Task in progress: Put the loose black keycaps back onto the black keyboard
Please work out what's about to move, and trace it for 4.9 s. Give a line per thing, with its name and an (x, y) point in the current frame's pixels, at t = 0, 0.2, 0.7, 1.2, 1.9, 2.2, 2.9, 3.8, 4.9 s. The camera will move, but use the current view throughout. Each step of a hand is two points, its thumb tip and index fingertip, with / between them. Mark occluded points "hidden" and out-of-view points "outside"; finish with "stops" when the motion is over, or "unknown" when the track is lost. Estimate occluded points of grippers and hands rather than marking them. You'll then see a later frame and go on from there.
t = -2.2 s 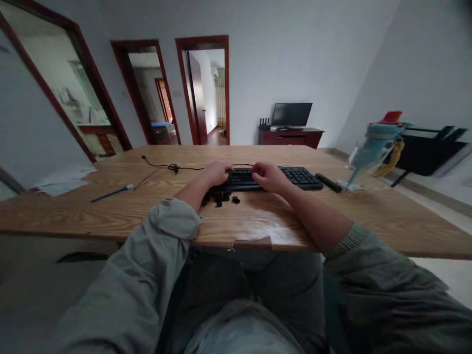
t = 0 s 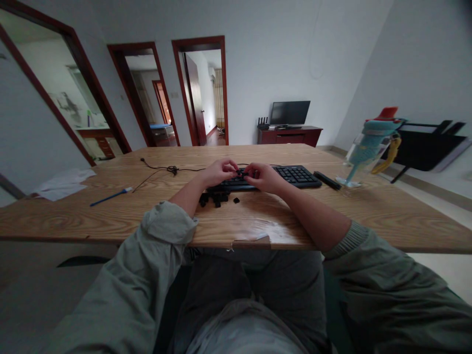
black keycap: (240, 173) (242, 175) (244, 172) (244, 172) (245, 174) (245, 173) (244, 176) (227, 167) (229, 173)
left hand: (237, 177)/(237, 171) (238, 179)/(239, 174) (242, 178)/(245, 171) (244, 177)/(245, 171) (247, 180)/(250, 172) (246, 179)/(249, 173) (248, 180)/(253, 174) (230, 170)/(233, 166) (230, 176)/(234, 174)

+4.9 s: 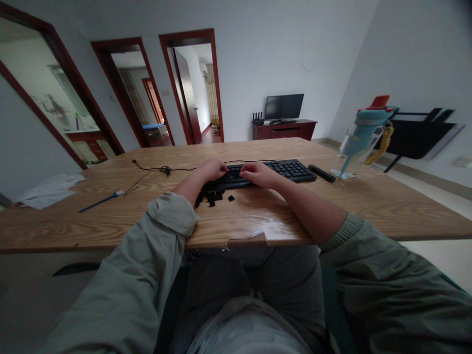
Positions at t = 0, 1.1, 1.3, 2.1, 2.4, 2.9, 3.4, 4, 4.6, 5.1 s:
black keycap: (231, 198) (231, 198) (231, 198) (231, 198) (231, 198) (239, 168) stops
right hand: (241, 175)/(241, 178) (242, 181)/(242, 184) (243, 180)/(242, 183) (241, 184)/(240, 184) (236, 202)/(230, 197) (242, 169)/(241, 170) (244, 168)/(242, 166) (245, 163)/(246, 170) stops

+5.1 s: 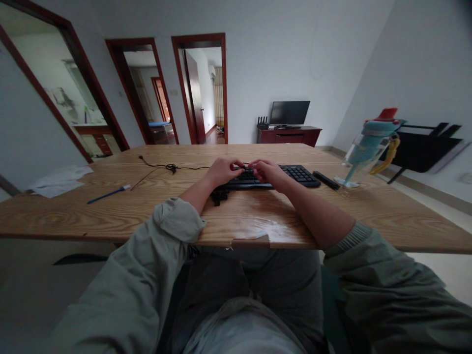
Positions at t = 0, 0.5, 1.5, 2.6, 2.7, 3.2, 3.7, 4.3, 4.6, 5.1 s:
black keycap: (244, 167) (240, 176) hidden hidden hidden hidden hidden hidden hidden hidden
black keycap: hidden hidden hidden hidden hidden (226, 196) (226, 196) (244, 172) stops
left hand: (243, 171)/(244, 167) (239, 179)/(243, 177) (240, 180)/(243, 181) (232, 180)/(244, 179) (232, 181)/(244, 181) (229, 185)/(234, 184) (226, 194)/(227, 193) (243, 175)/(245, 174) stops
right hand: (252, 167)/(251, 169) (251, 170)/(249, 173) (250, 171)/(249, 176) (252, 171)/(252, 175) (252, 171)/(252, 175) (252, 173)/(251, 177) (252, 174)/(251, 178) (246, 177)/(244, 178) (246, 175)/(245, 178) (247, 172)/(246, 178)

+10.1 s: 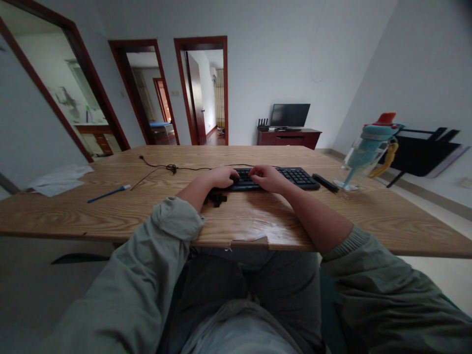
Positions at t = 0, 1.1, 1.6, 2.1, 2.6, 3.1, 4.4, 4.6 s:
black keycap: hidden (242, 175) (243, 173) (243, 170) (243, 173) (245, 172) (258, 172) hidden
left hand: (231, 182)/(240, 180) (240, 177)/(242, 174) (243, 174)/(242, 174) (243, 176)/(246, 170) (243, 177)/(245, 172) (247, 175)/(246, 176) (256, 173)/(260, 173) (259, 180)/(261, 182)
right hand: (253, 178)/(249, 178) (245, 179)/(243, 179) (244, 177)/(241, 176) (246, 175)/(241, 174) (246, 175)/(244, 173) (246, 175)/(246, 173) (280, 158)/(277, 159) (279, 158)/(276, 160)

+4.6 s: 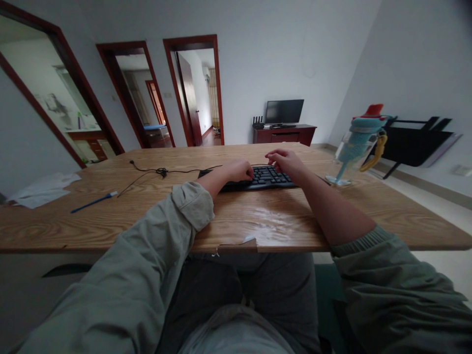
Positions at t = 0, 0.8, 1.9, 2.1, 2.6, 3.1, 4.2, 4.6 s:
black keycap: hidden hidden hidden hidden (209, 198) (209, 197) (234, 166) (234, 166)
right hand: (269, 157)/(267, 158) (266, 160)/(265, 162) (265, 166)/(263, 170) (266, 168)/(263, 171) (256, 183)/(251, 182) (255, 183)/(252, 182) (235, 166)/(233, 166) (235, 165)/(236, 170)

